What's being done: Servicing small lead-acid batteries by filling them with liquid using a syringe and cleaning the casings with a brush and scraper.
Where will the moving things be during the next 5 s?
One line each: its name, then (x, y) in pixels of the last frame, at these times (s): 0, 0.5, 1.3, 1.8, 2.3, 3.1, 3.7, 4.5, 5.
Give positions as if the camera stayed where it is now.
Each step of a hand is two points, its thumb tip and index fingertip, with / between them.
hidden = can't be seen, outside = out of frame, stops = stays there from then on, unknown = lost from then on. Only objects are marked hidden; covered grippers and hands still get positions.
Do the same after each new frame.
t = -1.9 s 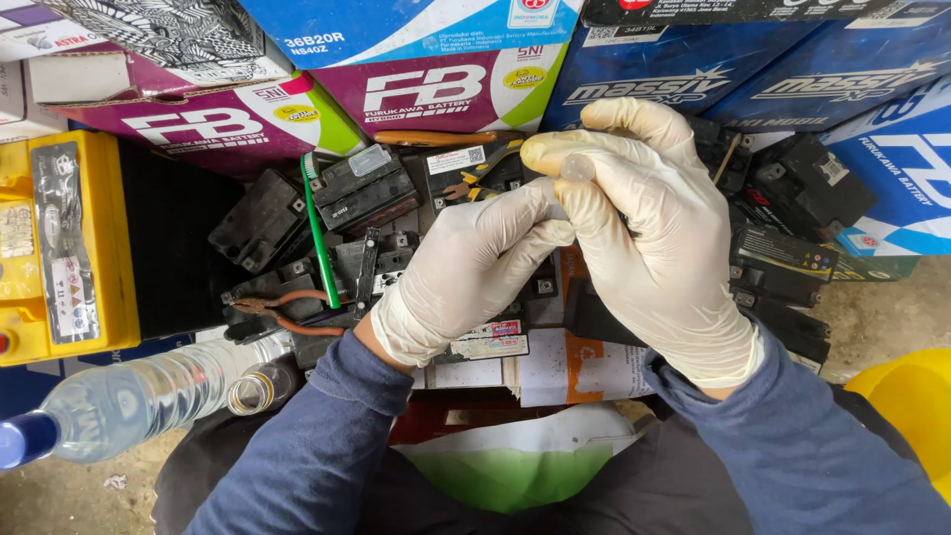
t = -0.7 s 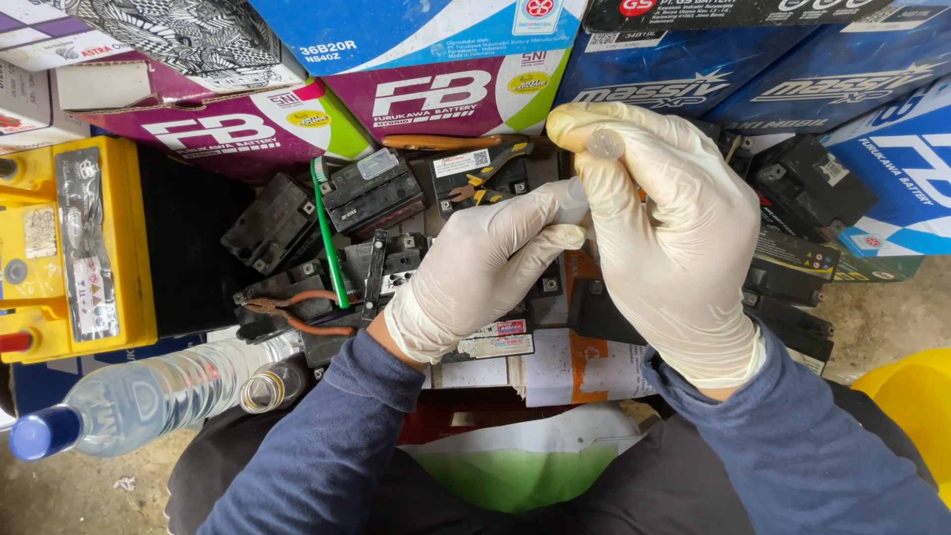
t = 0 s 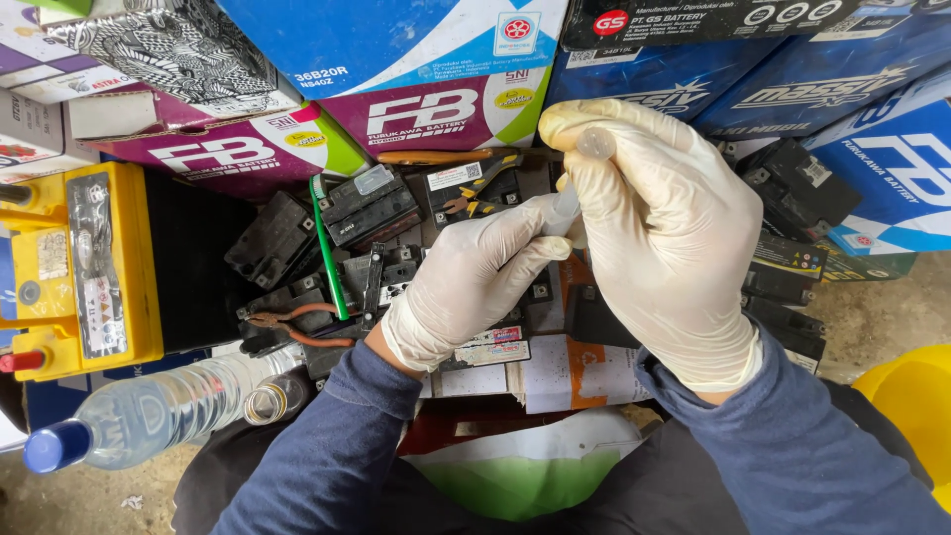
clear plastic syringe: (574, 187) (566, 188) (569, 193) (564, 198) (593, 211) (512, 485) outside (334, 521) outside
left hand: (561, 249)/(574, 213) (558, 243)/(574, 216) (542, 223)/(573, 199) (552, 230)/(578, 197) (568, 250)/(587, 235) (424, 500)/(440, 487) outside/(216, 523) (246, 488)/(305, 451) (241, 480)/(298, 443)
right hand: (585, 137)/(560, 141) (575, 147)/(559, 138) (570, 162)/(546, 157) (557, 183)/(536, 162) (601, 195)/(575, 172) (559, 329)/(520, 325) (455, 490)/(396, 508) (366, 519)/(354, 471) outside/(285, 485)

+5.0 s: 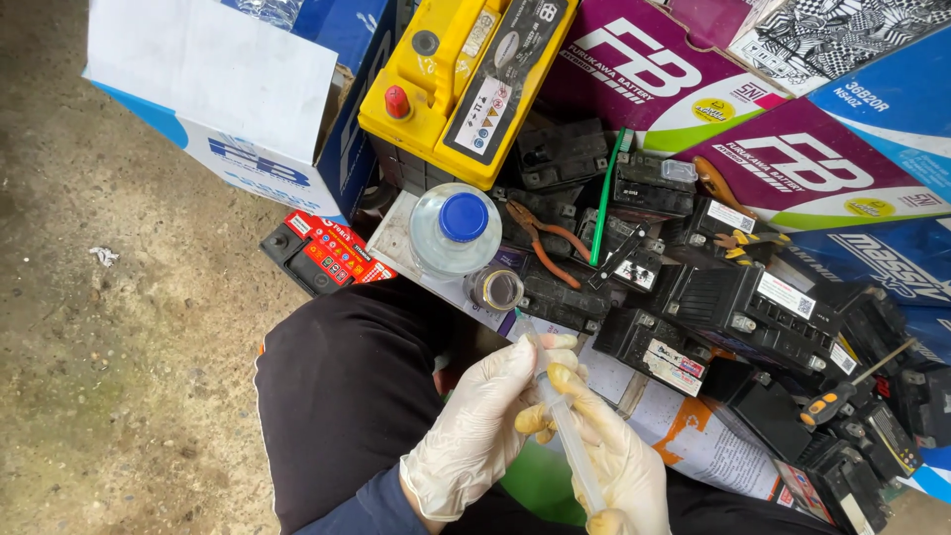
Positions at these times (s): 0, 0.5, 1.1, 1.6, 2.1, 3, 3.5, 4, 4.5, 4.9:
clear plastic syringe: (562, 416) (558, 398) (563, 376) outside outside outside (948, 333) (947, 326) outside outside
left hand: (528, 344)/(574, 344) (524, 340)/(571, 342) (539, 330)/(579, 341) (792, 514)/(820, 466) (857, 319)/(887, 285) (856, 298)/(868, 281) (854, 301)/(870, 279) (862, 301)/(895, 282) (913, 336)/(932, 323) (910, 335)/(897, 331)
right hand: (617, 525)/(558, 374) (581, 459)/(554, 371) (539, 435)/(582, 351) outside outside outside (932, 326)/outside (924, 314)/outside outside outside

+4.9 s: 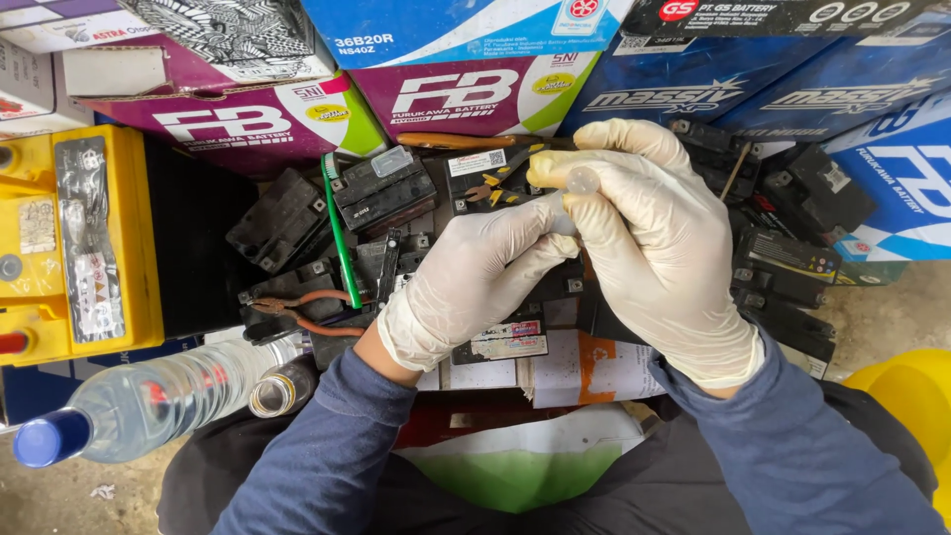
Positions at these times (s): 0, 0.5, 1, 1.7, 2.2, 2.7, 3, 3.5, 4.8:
clear plastic syringe: (571, 201) (587, 202) (627, 208) (779, 311) outside outside outside outside (442, 476)
left hand: (570, 248)/(574, 241) (575, 256)/(592, 213) (584, 270)/(597, 223) (562, 348)/(550, 248) outside/(459, 495) (283, 534)/(373, 494) (282, 493)/(359, 476) (251, 480)/(327, 489) (473, 487)/(490, 474)
right hand: (579, 187)/(556, 169) (613, 174)/(573, 147) (691, 167)/(631, 140) (849, 316)/(867, 262) outside/(548, 527) outside outside/(327, 531) outside/(302, 497) outside/(471, 524)

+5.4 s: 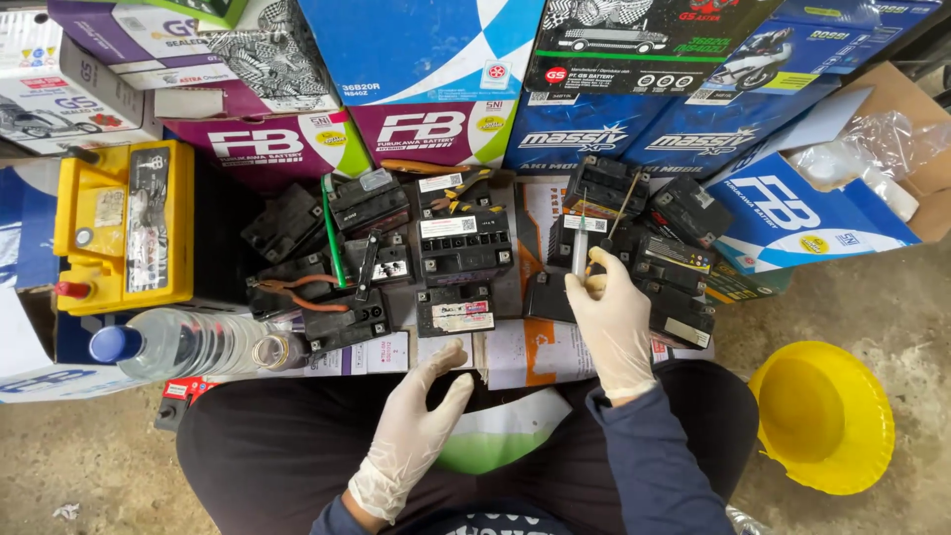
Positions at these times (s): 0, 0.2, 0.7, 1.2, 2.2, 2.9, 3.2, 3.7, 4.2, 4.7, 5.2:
orange and black screwdriver: (612, 230) (612, 230) (581, 238) (562, 235) (594, 244) stops
left hand: (469, 380)/(458, 345) (453, 369)/(452, 343) (399, 311)/(397, 292) (403, 286)/(397, 267) (401, 287)/(395, 271) (383, 278)/(386, 278) (387, 269)/(381, 276) (388, 274)/(382, 265) (386, 265)/(386, 264) (382, 250)/(380, 262) (373, 252)/(370, 251)
right hand: (572, 278)/(589, 255) (570, 268)/(585, 247) (557, 275)/(584, 249) (562, 260)/(593, 230) (569, 254)/(618, 223) (530, 357)/(551, 321) (531, 365)/(546, 331) (525, 358)/(537, 324) (507, 318)/(520, 281) (513, 323)/(523, 286) (520, 317)/(528, 278)

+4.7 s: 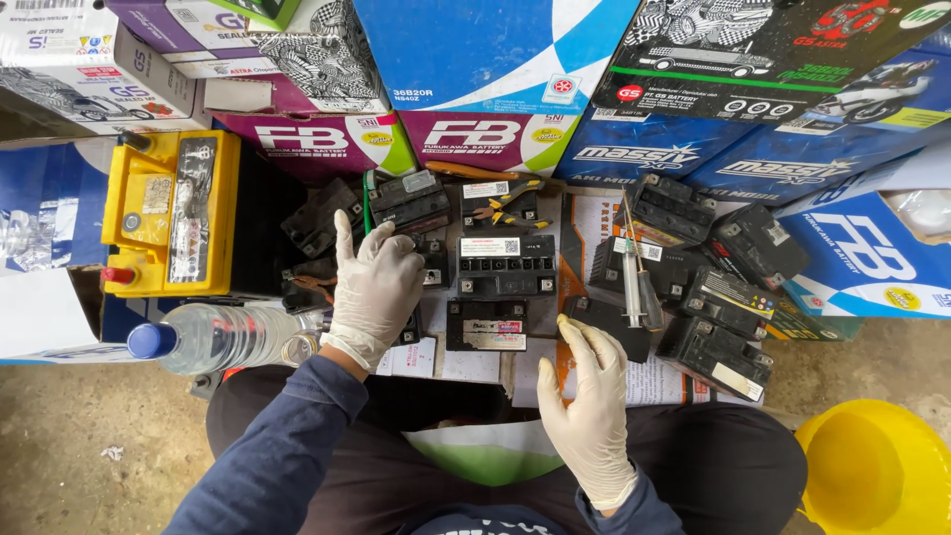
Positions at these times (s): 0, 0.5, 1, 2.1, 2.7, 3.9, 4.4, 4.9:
left hand: (419, 260)/(415, 271) (409, 264)/(406, 263) (465, 276)/(462, 272) (466, 270)/(464, 263) (470, 263)/(464, 254) (399, 294)/(402, 285) (403, 313)/(405, 305) (402, 319)/(407, 315)
right hand: (548, 359)/(564, 323) (556, 353)/(570, 314) (560, 336)/(575, 298) (521, 292)/(531, 252) (493, 274)/(480, 255) (484, 281)/(464, 260) (451, 265)/(453, 255) (463, 266)/(466, 264)

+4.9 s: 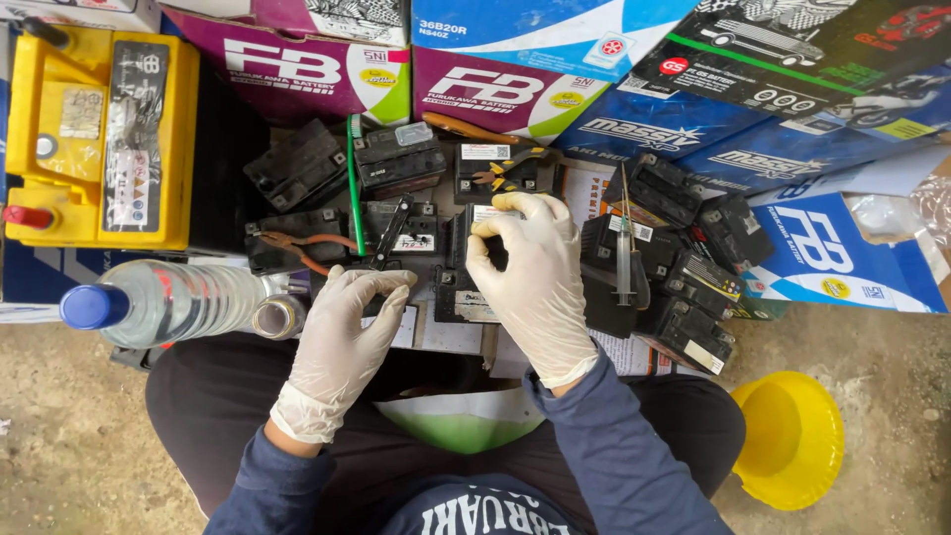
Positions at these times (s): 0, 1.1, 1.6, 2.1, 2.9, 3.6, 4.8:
left hand: (407, 293)/(411, 288) (414, 295)/(417, 292) (406, 295)/(407, 290) (394, 291)/(397, 283) (390, 267)/(380, 251) (403, 236)/(403, 232) (396, 221)/(395, 219)
right hand: (476, 238)/(482, 236) (480, 241)/(474, 231) (487, 251)/(483, 230) (494, 253)/(482, 234) (496, 262)/(468, 240) (582, 290)/(576, 243) (608, 333)/(598, 292)

